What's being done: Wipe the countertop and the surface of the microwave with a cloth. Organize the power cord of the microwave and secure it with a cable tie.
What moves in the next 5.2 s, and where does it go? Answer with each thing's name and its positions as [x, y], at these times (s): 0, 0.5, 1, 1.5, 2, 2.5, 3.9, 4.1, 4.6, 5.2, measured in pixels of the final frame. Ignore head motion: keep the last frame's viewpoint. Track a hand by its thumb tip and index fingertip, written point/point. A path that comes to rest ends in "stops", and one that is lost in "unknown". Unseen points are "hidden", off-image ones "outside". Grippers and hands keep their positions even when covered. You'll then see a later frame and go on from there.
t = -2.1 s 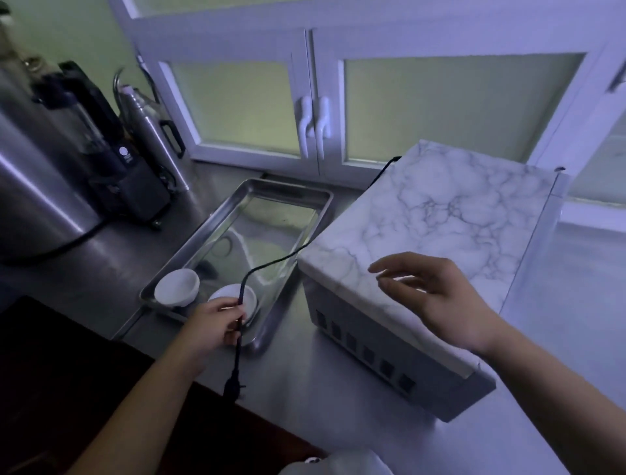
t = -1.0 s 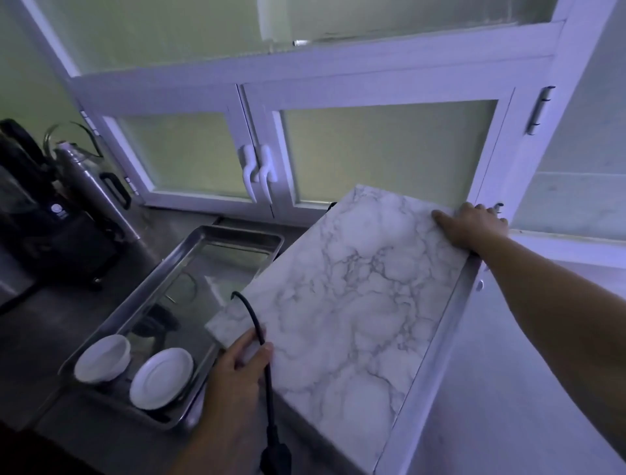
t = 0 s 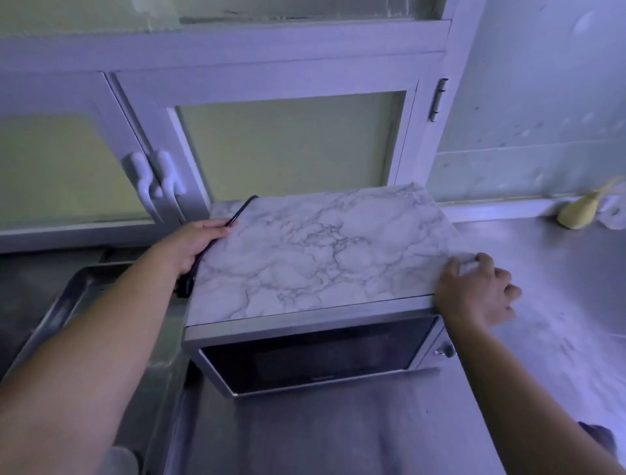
marble-topped microwave: [328, 289] [325, 266] [339, 268] [336, 255] [335, 242] [331, 247] stops
black power cord with plug: [225, 227] [245, 203] [278, 244] [282, 235] [288, 226] [277, 234] stops
dark gray cloth: [599, 438] [599, 438] [599, 438] [599, 438] [599, 438] [599, 438] [593, 468] outside outside [568, 474]
left hand: [232, 233]/[238, 224] [249, 210]/[250, 203] [273, 265]/[273, 258] [273, 253]/[274, 247] [280, 239]/[279, 232] [288, 255]/[275, 232] outside outside outside/[313, 474] [398, 440]/[411, 434]
right hand: [460, 261]/[478, 260] [452, 243]/[466, 246] [426, 251]/[424, 255] [418, 240]/[418, 244] [414, 227]/[414, 229] [420, 269]/[418, 252] outside/[620, 471] outside/[537, 457] [457, 453]/[446, 457] outside/[590, 466]

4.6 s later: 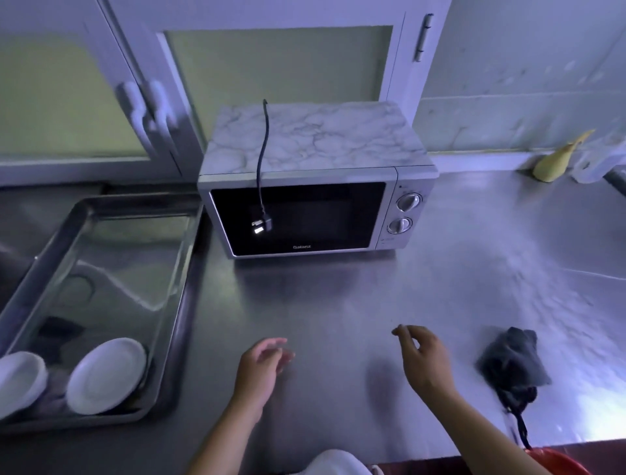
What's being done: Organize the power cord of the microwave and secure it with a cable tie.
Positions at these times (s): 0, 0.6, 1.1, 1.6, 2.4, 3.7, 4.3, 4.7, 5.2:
dark gray cloth: [515, 364] [496, 361] [503, 371] [517, 310] [431, 353] [432, 363] [426, 366] stops
left hand: [275, 356]/[286, 346] [357, 325]/[368, 321] [492, 349]/[496, 339] [577, 320]/[542, 292] [424, 342]/[410, 318] [418, 348]/[415, 325] [444, 368]/[424, 330] [410, 335]/[408, 315] [424, 353]/[412, 339]
right hand: [401, 328]/[393, 334] [515, 385]/[507, 344] [556, 351]/[544, 340] [574, 286]/[570, 293] [507, 349]/[508, 339] [479, 355]/[478, 335] [453, 359]/[452, 331] [476, 336]/[473, 328] [476, 376]/[488, 370]

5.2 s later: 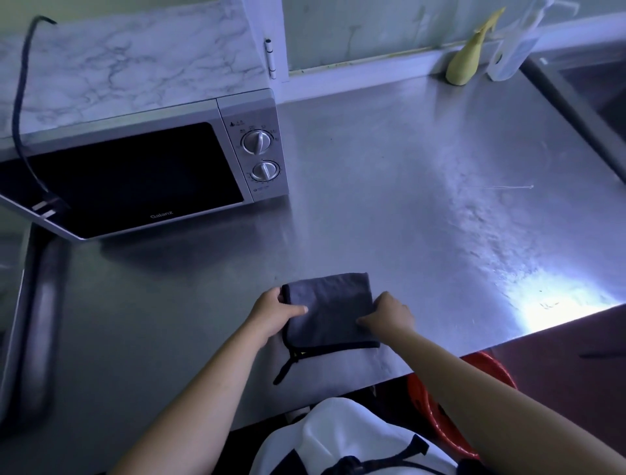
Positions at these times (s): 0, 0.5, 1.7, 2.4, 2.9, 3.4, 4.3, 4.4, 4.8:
dark gray cloth: [330, 312] [339, 321] [335, 327] [329, 330] [399, 238] [414, 171] [430, 60] [413, 86] [415, 90]
left hand: [307, 310]/[297, 297] [312, 316]/[315, 307] [327, 318]/[324, 284] [316, 313]/[327, 292] [384, 228]/[382, 215] [417, 160]/[413, 160] [384, 174]/[353, 145] stops
right hand: [361, 320]/[376, 311] [368, 320]/[366, 313] [339, 335]/[355, 304] [350, 326]/[355, 315] [432, 218]/[423, 209] [417, 206]/[430, 173] [446, 72]/[436, 62] [429, 90]/[416, 79] [393, 92]/[391, 81]

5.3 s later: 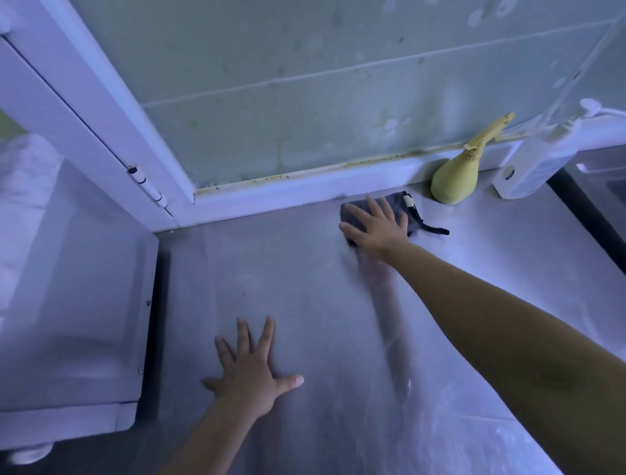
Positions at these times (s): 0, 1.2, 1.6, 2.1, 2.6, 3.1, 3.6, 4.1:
thin white cable tie: [484, 417] [484, 417] [484, 417] [484, 417] [484, 417] [484, 417] [493, 439] outside
left hand: [304, 378]/[269, 318] outside outside outside outside outside outside outside
right hand: [341, 227]/[347, 206] outside outside outside outside outside/[536, 448] [524, 443]/[509, 432] outside

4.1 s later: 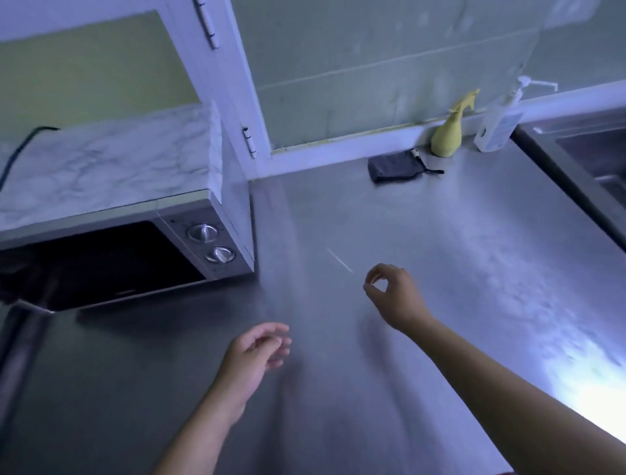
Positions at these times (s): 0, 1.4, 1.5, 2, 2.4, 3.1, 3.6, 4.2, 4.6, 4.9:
black power cord with plug: hidden [16, 142] [48, 162] [174, 118] [181, 84] [189, 93] [207, 77] [305, 122] [268, 94] [272, 175]
thin white cable tie: [352, 270] hidden hidden hidden hidden [242, 150] [247, 124] [332, 185] [289, 172] [297, 282]
left hand: [275, 343]/[288, 335] outside/[8, 203] [30, 234]/[51, 220] [92, 154]/[101, 162] [103, 122]/[98, 109] [114, 54]/[125, 56] [140, 19]/[159, 27] [250, 174]/[260, 156] [253, 238]/[287, 271] [235, 214]/[241, 216]
right hand: [369, 285]/[368, 286] [50, 127]/[65, 164] [32, 118]/[54, 156] [154, 107]/[147, 118] [208, 99]/[201, 99] [243, 129]/[240, 128] [257, 135]/[250, 131] [345, 174]/[338, 182] [298, 152]/[287, 163] [288, 219]/[279, 232]

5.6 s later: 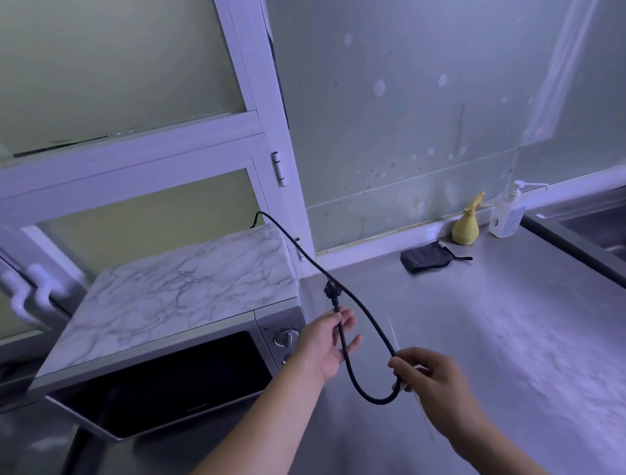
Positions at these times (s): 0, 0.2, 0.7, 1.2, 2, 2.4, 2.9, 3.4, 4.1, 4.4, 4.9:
black power cord with plug: [370, 318] [370, 313] [372, 323] [370, 322] [327, 248] [325, 234] [319, 227] [326, 226] [322, 229] [327, 232] [325, 238]
thin white cable tie: [403, 367] [409, 368] [406, 376] [391, 371] [347, 252] [357, 247] [360, 257] [356, 268] [364, 260] [363, 254] [367, 256]
left hand: [342, 317]/[349, 310] [344, 322]/[349, 315] [351, 318]/[358, 310] [357, 296]/[360, 296] [313, 264]/[312, 272] [309, 234]/[309, 243] [332, 251]/[315, 249] [334, 210]/[330, 222] [334, 234]/[331, 232] [336, 219]/[337, 227] [334, 224]/[335, 232]
right hand: [390, 363]/[389, 372] [393, 359]/[389, 362] [391, 367]/[388, 376] [381, 368]/[379, 379] [331, 238]/[333, 248] [338, 230]/[335, 233] [349, 241]/[344, 241] [347, 248]/[339, 246] [355, 244]/[353, 242] [355, 245]/[351, 239] [365, 250]/[360, 247]

